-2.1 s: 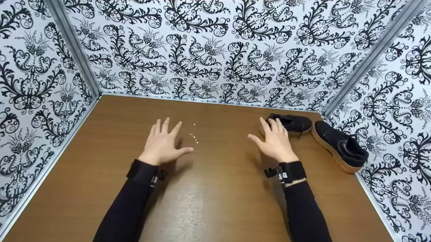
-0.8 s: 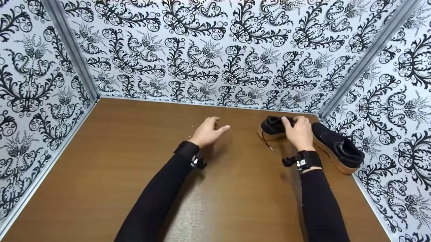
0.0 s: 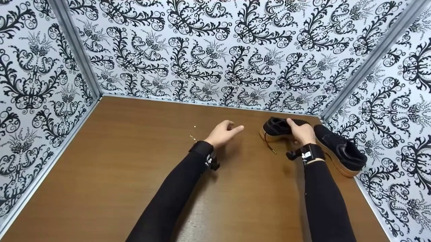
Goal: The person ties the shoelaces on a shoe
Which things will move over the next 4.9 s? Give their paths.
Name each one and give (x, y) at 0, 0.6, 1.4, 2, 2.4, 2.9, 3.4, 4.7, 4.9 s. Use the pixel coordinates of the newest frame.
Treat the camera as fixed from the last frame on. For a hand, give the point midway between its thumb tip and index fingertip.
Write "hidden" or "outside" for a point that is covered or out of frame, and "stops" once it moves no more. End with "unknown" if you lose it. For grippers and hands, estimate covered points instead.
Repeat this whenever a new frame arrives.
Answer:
black lace-up shoe with tan sole: (284, 128) (283, 129) (280, 130) (262, 131) (253, 131) (237, 133) (223, 143) (217, 158) (217, 158)
left hand: (239, 127) (242, 129) (244, 130) (249, 129) (247, 129) (233, 135) (219, 145) (213, 158) (213, 155)
right hand: (292, 128) (291, 129) (294, 128) (276, 128) (265, 128) (251, 132) (237, 141) (229, 153) (228, 156)

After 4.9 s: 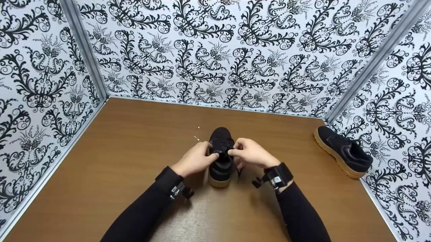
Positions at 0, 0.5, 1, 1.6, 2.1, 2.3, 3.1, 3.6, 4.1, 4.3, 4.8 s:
left hand: (216, 155) (221, 152) (224, 155) (218, 152) (203, 134) (194, 127) (173, 129) (173, 133) (208, 149) (214, 154) (215, 157)
right hand: (232, 155) (234, 157) (233, 157) (230, 149) (237, 139) (247, 132) (271, 132) (276, 135) (239, 145) (234, 152) (233, 157)

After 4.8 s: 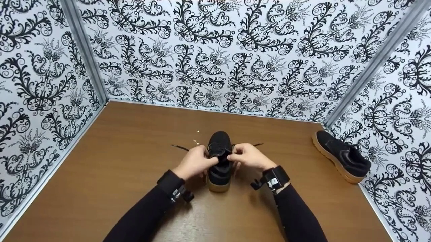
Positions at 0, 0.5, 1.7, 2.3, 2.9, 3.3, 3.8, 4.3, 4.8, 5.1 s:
black lace-up shoe with tan sole: (220, 161) (218, 169) (221, 190) stops
left hand: (214, 161) (213, 171) (220, 184) (222, 170) (217, 147) (220, 138) (229, 140) (238, 151) (245, 158) (247, 160)
right hand: (232, 161) (232, 170) (234, 180) (235, 169) (245, 147) (247, 135) (253, 132) stops

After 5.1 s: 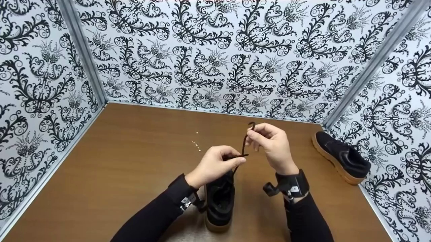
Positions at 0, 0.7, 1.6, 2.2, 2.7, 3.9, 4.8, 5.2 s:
left hand: (245, 162) (241, 159) (234, 152) (231, 152) (230, 151) stops
right hand: (250, 135) (248, 134) (238, 151) (245, 146) (242, 154) (233, 156) (236, 164) (231, 171)

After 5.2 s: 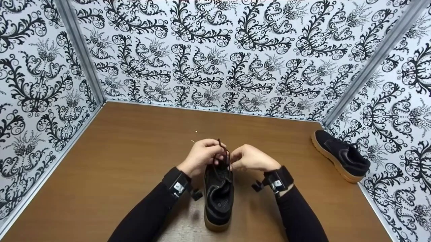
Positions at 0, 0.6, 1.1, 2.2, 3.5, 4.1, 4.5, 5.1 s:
left hand: (226, 151) (226, 151) (227, 149) (206, 156) (218, 178) (216, 178) (209, 187) (206, 188)
right hand: (230, 170) (227, 171) (228, 171) (260, 166) (232, 176) (239, 175) (249, 173) (248, 175)

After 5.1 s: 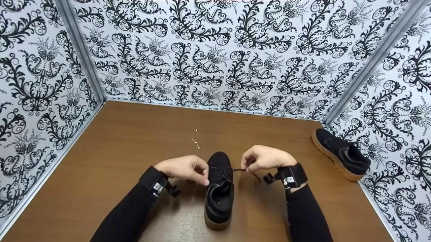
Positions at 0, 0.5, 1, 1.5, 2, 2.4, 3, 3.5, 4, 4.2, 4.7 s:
black lace-up shoe with tan sole: (219, 189) (219, 188) (218, 189) (217, 184) stops
left hand: (206, 186) (206, 181) (201, 183) (202, 174) (205, 169) (209, 174) (206, 170) (204, 164) (209, 175) (208, 175) (209, 158)
right hand: (248, 174) (241, 175) (246, 174) (242, 161) (243, 156) (244, 159) (245, 162) stops

